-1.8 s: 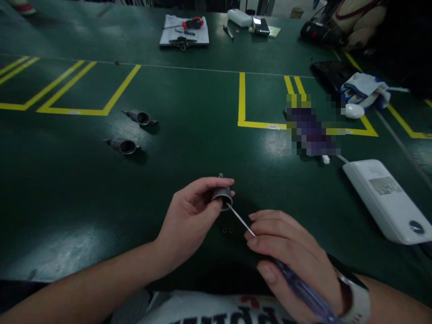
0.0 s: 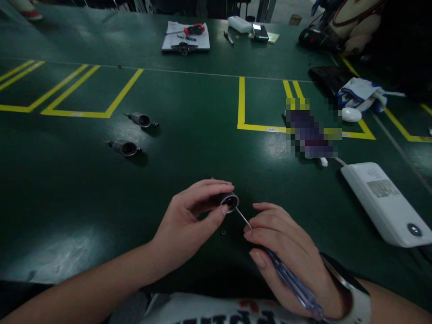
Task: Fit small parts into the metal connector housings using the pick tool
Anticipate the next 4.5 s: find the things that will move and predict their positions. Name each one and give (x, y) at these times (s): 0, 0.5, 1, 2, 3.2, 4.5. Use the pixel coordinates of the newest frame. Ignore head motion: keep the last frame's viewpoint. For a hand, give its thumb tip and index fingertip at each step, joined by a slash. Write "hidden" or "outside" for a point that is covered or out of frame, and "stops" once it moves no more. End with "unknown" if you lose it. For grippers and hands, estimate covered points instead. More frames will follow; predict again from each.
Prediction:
gray metal connector housing: (228, 202) (223, 202) (223, 202) (210, 174) (216, 185) (226, 208)
purple-handled pick tool: (278, 265) (275, 271) (269, 269) (276, 234) (274, 260) (282, 265)
left hand: (231, 208)/(237, 192) (227, 204)/(238, 195) (227, 205)/(236, 196) (215, 183)/(212, 167) (225, 196)/(219, 176) (227, 206)/(241, 195)
right hand: (255, 253)/(243, 244) (251, 256)/(239, 248) (250, 254)/(236, 249) (253, 228)/(253, 248) (245, 253)/(251, 276) (257, 249)/(243, 247)

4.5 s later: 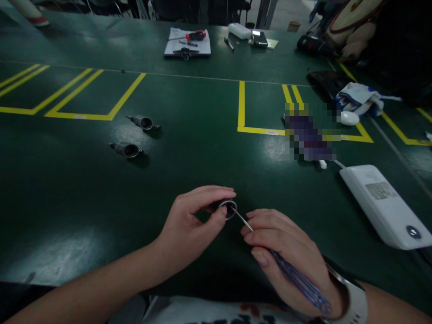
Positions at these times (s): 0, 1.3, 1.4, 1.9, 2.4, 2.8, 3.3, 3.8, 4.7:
gray metal connector housing: (226, 209) (224, 209) (223, 207) (216, 174) (205, 135) (202, 139) stops
purple-handled pick tool: (282, 265) (273, 272) (273, 268) (285, 220) (246, 143) (239, 150) (233, 146) (238, 150) (234, 146)
left hand: (228, 207)/(241, 197) (225, 204)/(238, 197) (224, 202)/(236, 196) (220, 182)/(224, 164) (215, 138)/(209, 137) (215, 139)/(207, 143) stops
right hand: (258, 249)/(243, 247) (249, 251)/(238, 250) (251, 251)/(238, 248) (260, 216)/(251, 217) (237, 137)/(228, 141) (228, 146)/(220, 146) (230, 143)/(221, 146) (227, 146)/(219, 149) (229, 142)/(224, 147)

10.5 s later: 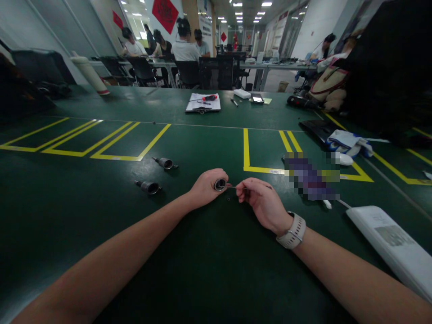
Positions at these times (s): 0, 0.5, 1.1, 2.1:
right hand: (244, 182)/(239, 189) (237, 190)/(233, 199) (242, 185)/(236, 191) (238, 189)/(233, 197)

